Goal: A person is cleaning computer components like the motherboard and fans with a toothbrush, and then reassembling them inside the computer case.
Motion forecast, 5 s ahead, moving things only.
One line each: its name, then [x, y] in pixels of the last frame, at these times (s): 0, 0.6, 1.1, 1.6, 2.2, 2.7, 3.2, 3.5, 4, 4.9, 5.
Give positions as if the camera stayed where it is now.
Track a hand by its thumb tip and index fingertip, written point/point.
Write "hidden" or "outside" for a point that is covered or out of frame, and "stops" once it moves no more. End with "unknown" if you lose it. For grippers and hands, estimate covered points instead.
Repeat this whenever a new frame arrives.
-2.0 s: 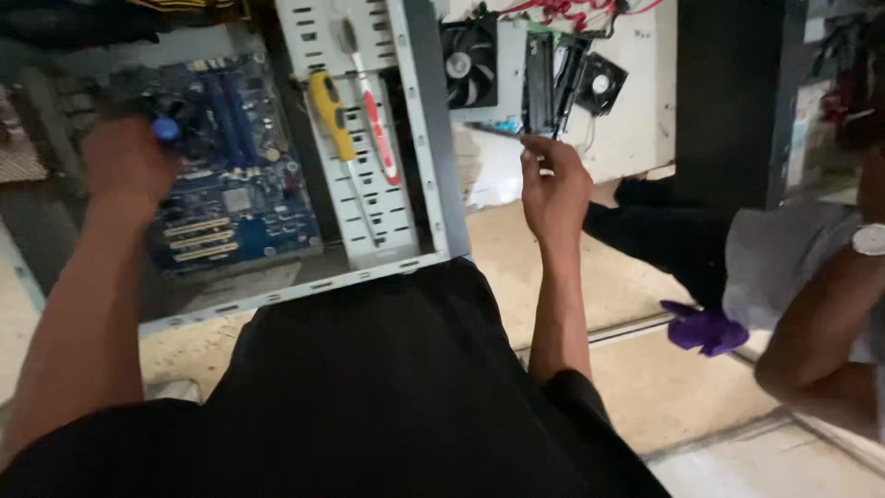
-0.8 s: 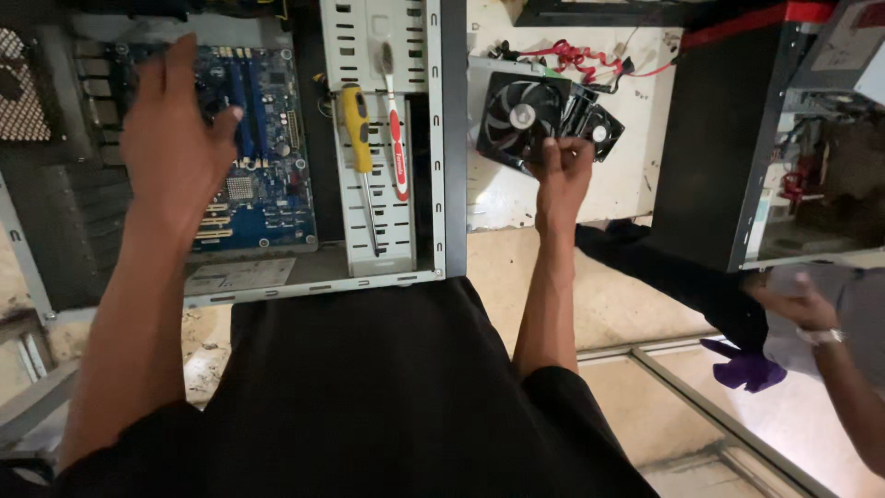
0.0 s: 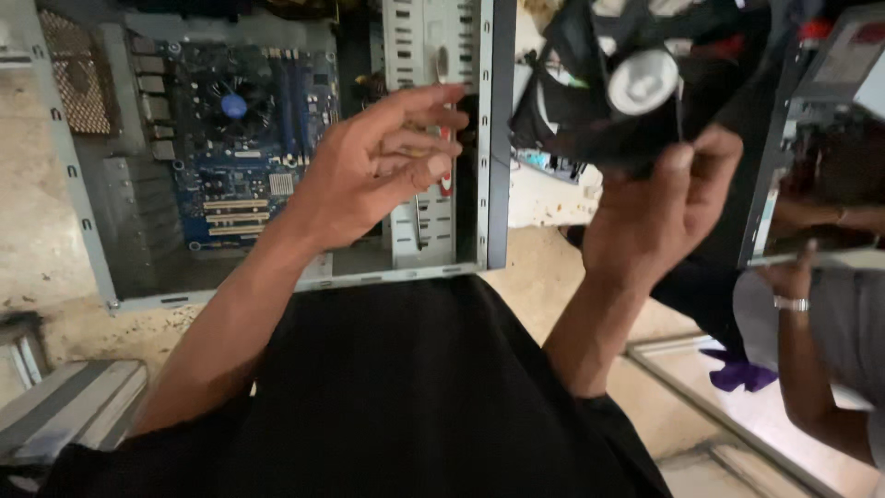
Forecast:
black square case fan: [642, 80] [447, 103] [152, 184] outside [186, 183] [161, 127] [185, 122] [188, 136] [246, 139] [235, 144] [224, 128]
red and white toothbrush: [445, 122] [445, 122] [445, 122] [445, 122] [445, 122] [445, 122] [444, 115] [447, 116] [461, 107] [346, 213] [355, 203]
left hand: [444, 163]/[453, 89] [388, 47]/[417, 53] unknown
right hand: [680, 153]/[681, 151] [624, 183]/[612, 160] [382, 212]/[351, 159] [226, 198]/[207, 191] [246, 212]/[237, 158] [390, 180]/[406, 154] [413, 181]/[417, 139] [410, 179]/[430, 157] [442, 139]/[442, 123] [337, 249]/[311, 223] [344, 244]/[318, 217]

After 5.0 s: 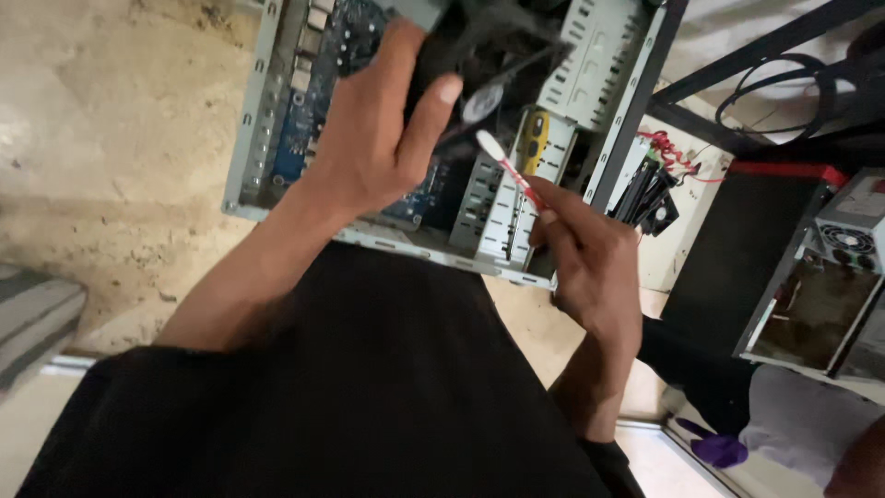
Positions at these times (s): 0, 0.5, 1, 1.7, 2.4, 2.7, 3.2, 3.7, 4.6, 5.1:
black square case fan: [484, 80] [495, 76] [486, 79] [487, 90] [483, 110] [449, 148] [438, 203] [432, 178] [432, 91] [430, 84]
red and white toothbrush: [523, 185] [502, 190] [533, 175] [533, 154] [598, 207] [555, 193] [532, 172] [528, 212] [474, 222] [494, 184]
left hand: [449, 105]/[449, 48] [448, 104]/[438, 46] [442, 107]/[432, 47] [472, 117]/[457, 92] [450, 104]/[449, 77] [412, 79]/[460, 55] [439, 115]/[450, 150] [422, 88]/[458, 117] [392, 32]/[406, 95] [386, 37]/[392, 97]
right hand: [546, 214]/[520, 185] [535, 219]/[517, 185] [571, 209]/[553, 178] [559, 195]/[546, 153] [637, 247]/[616, 212] [597, 227]/[575, 184] [567, 226]/[543, 185] [584, 263]/[553, 226] [518, 242]/[489, 211] [532, 216]/[508, 191]

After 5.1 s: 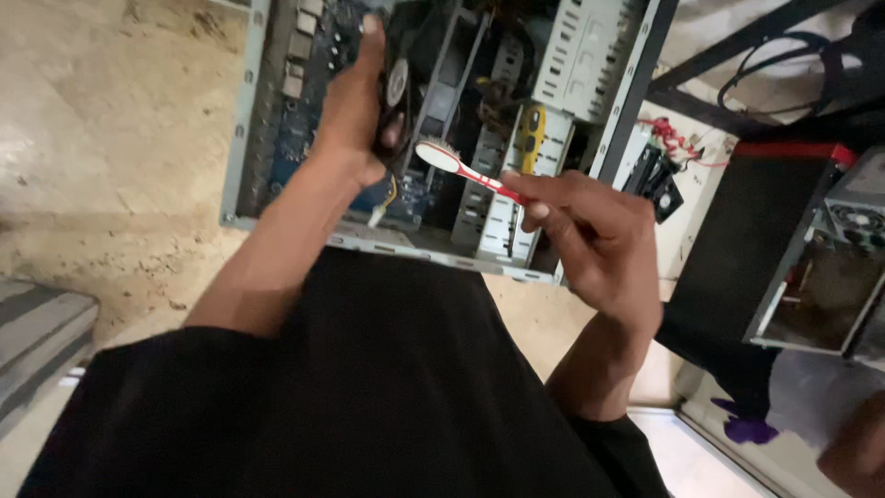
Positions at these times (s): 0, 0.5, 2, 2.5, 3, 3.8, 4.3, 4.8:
black square case fan: [426, 86] [456, 158] [491, 74] [450, 77] [438, 72] [438, 56] [431, 51] [422, 60]
red and white toothbrush: [494, 185] [564, 199] [534, 104] [492, 124] [481, 145] [457, 146] [489, 172] [494, 163]
left hand: [379, 40]/[388, 100] [445, 76]/[456, 138] [464, 102]/[459, 74] [427, 57]/[452, 104] [421, 55]/[439, 121] [394, 79]/[486, 62] [390, 63]/[469, 47] [381, 58]/[468, 66]
right hand: [532, 218]/[507, 194] [592, 217]/[590, 204] [471, 149]/[486, 149] [487, 157]/[485, 153] [481, 172]/[482, 172] [463, 186]/[460, 201] [496, 193]/[496, 197] [508, 175]/[527, 207]

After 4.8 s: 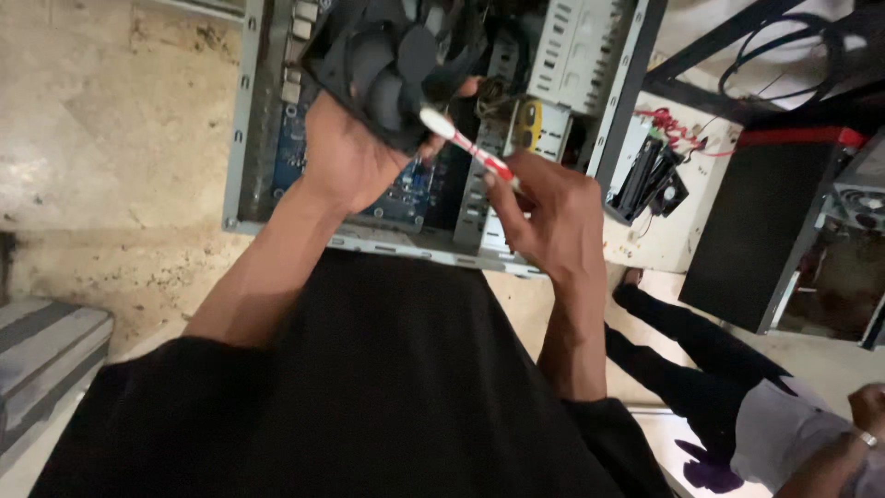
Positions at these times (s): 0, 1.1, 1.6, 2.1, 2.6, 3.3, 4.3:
black square case fan: [404, 58] [408, 76] [402, 86] [414, 87] [403, 85] [415, 80] [416, 68]
red and white toothbrush: [481, 156] [533, 127] [475, 134] [518, 125] [490, 123] [491, 130] [442, 176]
left hand: [362, 59]/[450, 62] [382, 73]/[462, 91] [382, 82]/[464, 101] [387, 78]/[470, 101] [376, 78]/[460, 101] [374, 75]/[458, 102] [374, 65]/[463, 96]
right hand: [495, 168]/[517, 199] [526, 157]/[507, 161] [470, 187]/[470, 201] [496, 179]/[475, 193] [475, 178]/[453, 195] [483, 177]/[462, 190] [453, 195]/[451, 218]

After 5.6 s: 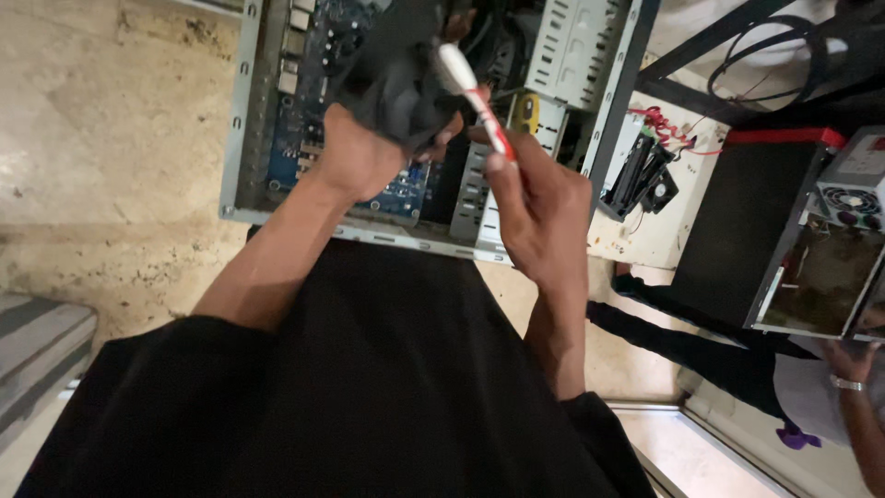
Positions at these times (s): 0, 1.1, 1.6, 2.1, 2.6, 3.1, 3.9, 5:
black square case fan: [407, 76] [452, 83] [403, 63] [451, 79] [419, 56] [444, 51] [415, 75] [402, 98]
red and white toothbrush: [491, 125] [517, 127] [469, 192] [513, 123] [524, 145] [480, 177] [570, 118] [581, 48]
left hand: [385, 80]/[450, 80] [414, 108]/[430, 51] [409, 72]/[450, 37] [419, 95]/[467, 47] [393, 87]/[437, 21] [388, 96]/[429, 12] [398, 82]/[476, 92] [351, 116]/[386, 108]
right hand: [491, 164]/[480, 160] [516, 169]/[498, 155] [491, 211]/[493, 230] [513, 156]/[462, 179] [518, 196]/[494, 188] [507, 194]/[519, 233] [562, 157]/[516, 158] [574, 92]/[595, 58]

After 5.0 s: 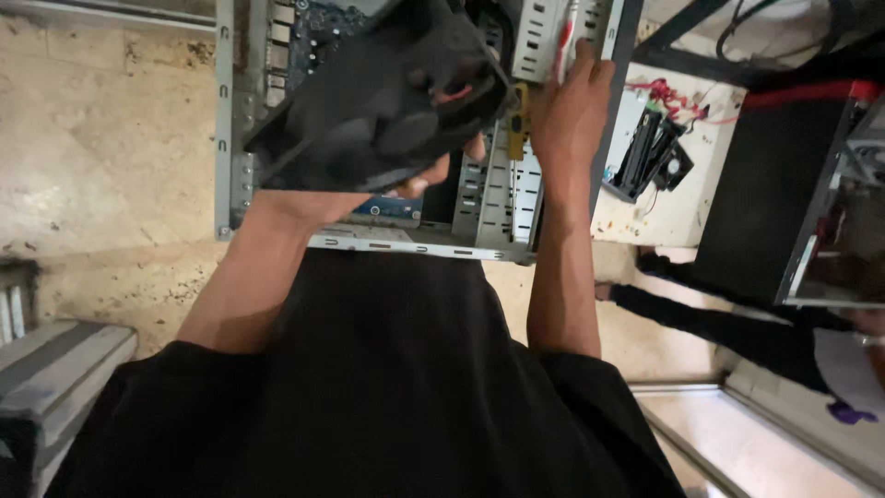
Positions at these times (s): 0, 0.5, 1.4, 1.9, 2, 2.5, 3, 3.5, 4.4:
black square case fan: [384, 108] [366, 109] [550, 115] [517, 112] [480, 115] [458, 108] [402, 118] [412, 130] [345, 169]
left hand: [334, 131]/[371, 119] [400, 141]/[430, 122] [371, 96]/[391, 54] [416, 111]/[430, 64] [426, 116]/[433, 60] [406, 116]/[422, 75] [355, 127]/[368, 89] [374, 101]/[368, 77] [297, 135]/[306, 86]
right hand: [563, 82]/[581, 45] [491, 113]/[465, 115] [586, 137]/[595, 123] [560, 131]/[566, 116] [529, 129]/[539, 113] [500, 137]/[522, 113] [446, 150]/[452, 117] [458, 123]/[455, 98] [399, 247]/[410, 172]

